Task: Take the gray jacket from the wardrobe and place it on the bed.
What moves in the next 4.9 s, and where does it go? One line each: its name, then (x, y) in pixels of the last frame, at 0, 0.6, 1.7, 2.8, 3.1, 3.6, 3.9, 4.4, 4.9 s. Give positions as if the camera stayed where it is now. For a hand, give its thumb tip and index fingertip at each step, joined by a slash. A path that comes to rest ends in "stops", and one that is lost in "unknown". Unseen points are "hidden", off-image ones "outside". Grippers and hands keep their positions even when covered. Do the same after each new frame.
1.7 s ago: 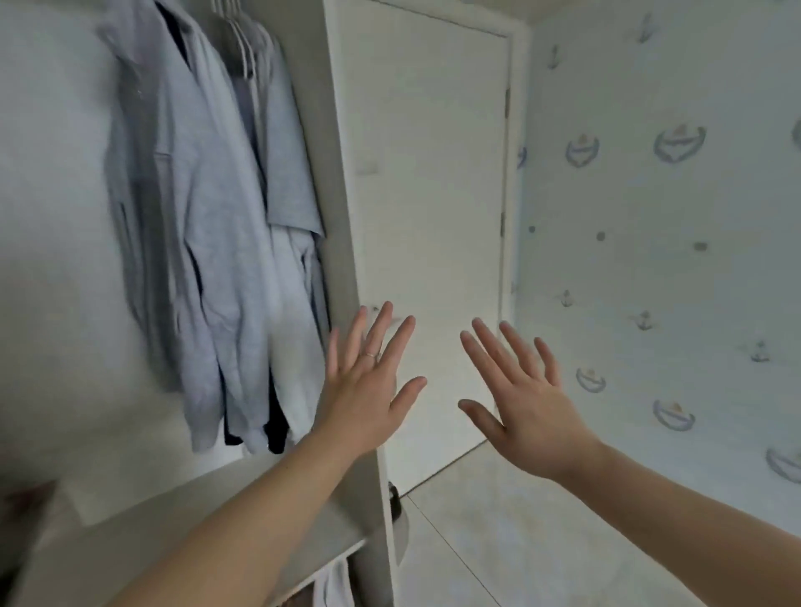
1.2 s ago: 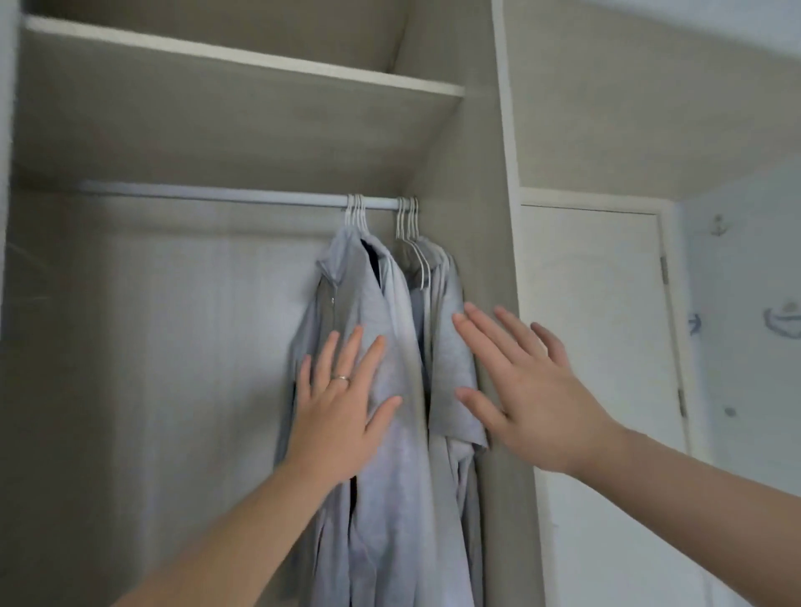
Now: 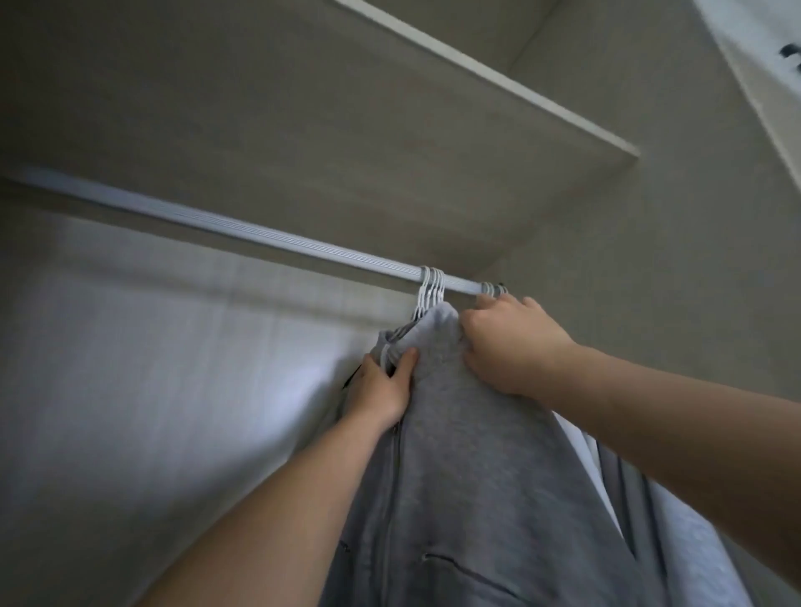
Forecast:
gray zip-up jacket on hanger: (463, 488) (463, 481) (768, 493) hidden hidden hidden hidden hidden hidden
left hand: (415, 346)/(391, 354) (405, 346)/(385, 340) (539, 255)/(507, 247) unknown
right hand: (466, 338)/(468, 327) (445, 322)/(449, 321) outside unknown

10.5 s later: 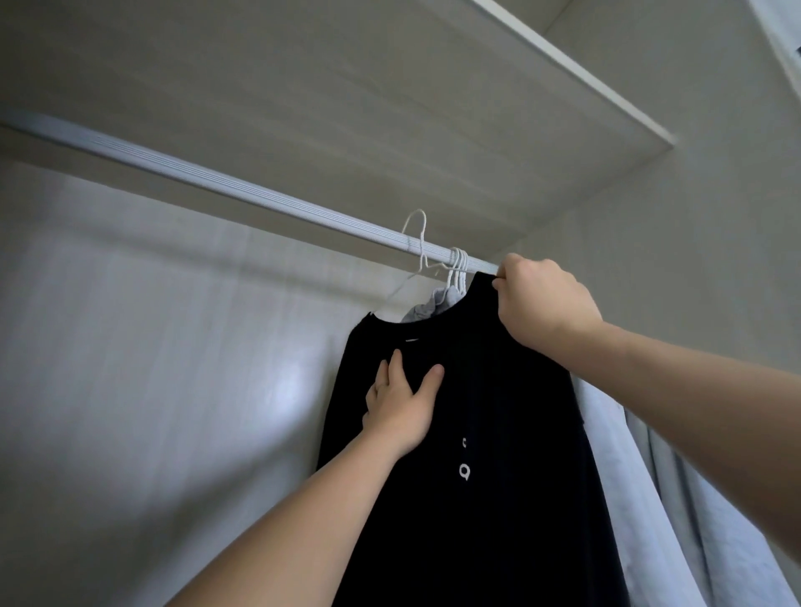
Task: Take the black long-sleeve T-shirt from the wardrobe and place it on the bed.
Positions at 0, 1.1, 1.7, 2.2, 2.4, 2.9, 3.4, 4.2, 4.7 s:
black long-sleeve T-shirt on hanger: (469, 463) outside hidden hidden hidden hidden hidden hidden hidden
left hand: (436, 364)/(395, 347) (797, 284)/(792, 322) unknown
right hand: (502, 275)/(510, 280) outside unknown

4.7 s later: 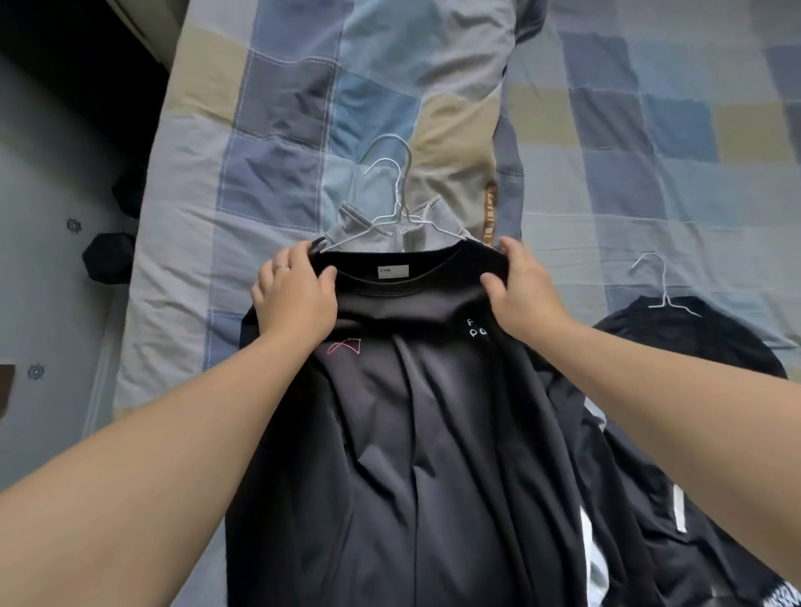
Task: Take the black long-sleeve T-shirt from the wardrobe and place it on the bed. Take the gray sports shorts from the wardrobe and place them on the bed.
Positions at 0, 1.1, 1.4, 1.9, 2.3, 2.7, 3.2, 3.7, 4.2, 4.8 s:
black long-sleeve T-shirt on hanger: (407, 438) outside stops
left hand: (326, 266)/(306, 248) outside/(702, 540) unknown
right hand: (488, 273)/(500, 243) outside unknown

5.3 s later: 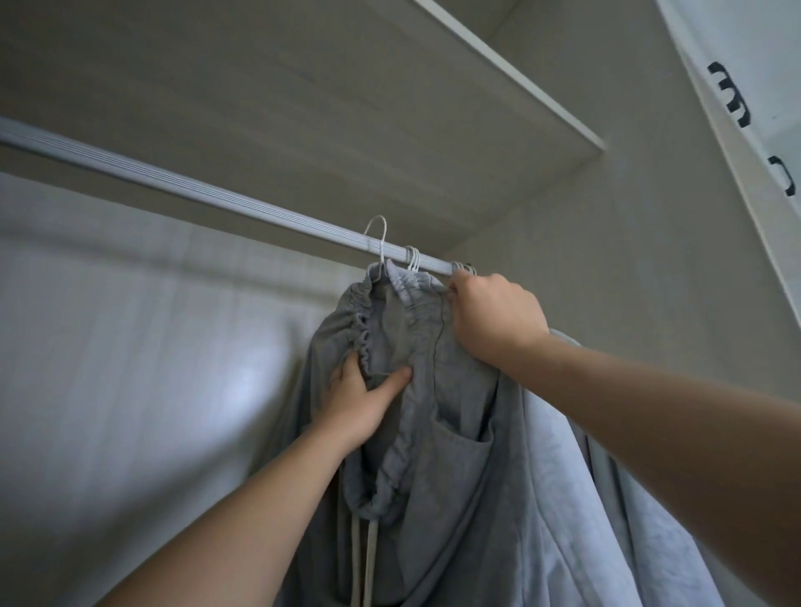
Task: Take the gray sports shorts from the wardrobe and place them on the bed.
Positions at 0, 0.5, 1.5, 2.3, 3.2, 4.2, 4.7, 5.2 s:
gray sports shorts on hanger: (407, 444) (542, 467) hidden hidden hidden hidden hidden hidden
left hand: (409, 364)/(361, 343) (442, 311)/(427, 309) unknown
right hand: (456, 289)/(460, 287) (645, 266)/(644, 270) unknown

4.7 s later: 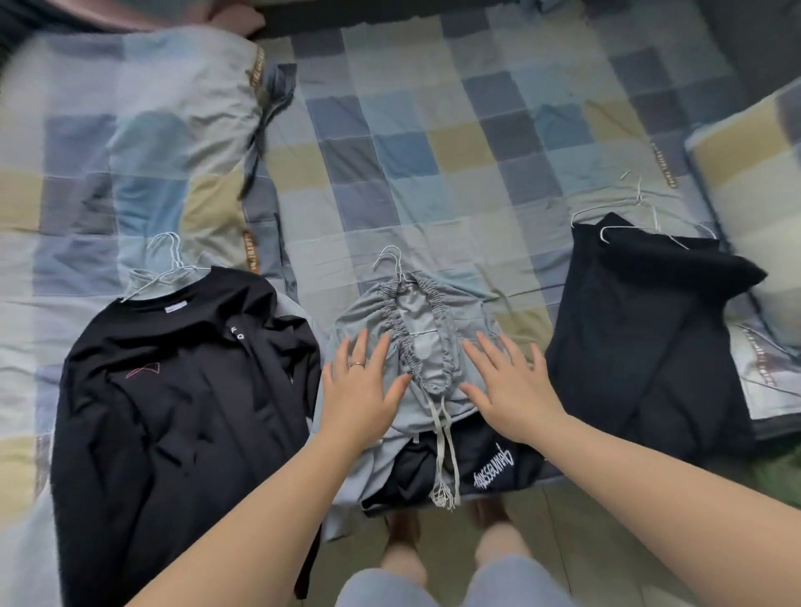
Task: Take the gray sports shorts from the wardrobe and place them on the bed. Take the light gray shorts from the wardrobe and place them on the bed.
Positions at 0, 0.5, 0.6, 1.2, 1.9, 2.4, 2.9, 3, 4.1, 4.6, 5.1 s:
left hand: (404, 369)/(384, 328) (529, 479)/(516, 387) (598, 533)/(593, 429) unknown
right hand: (463, 379)/(466, 335) (616, 520)/(657, 444) (697, 593)/(754, 516) unknown

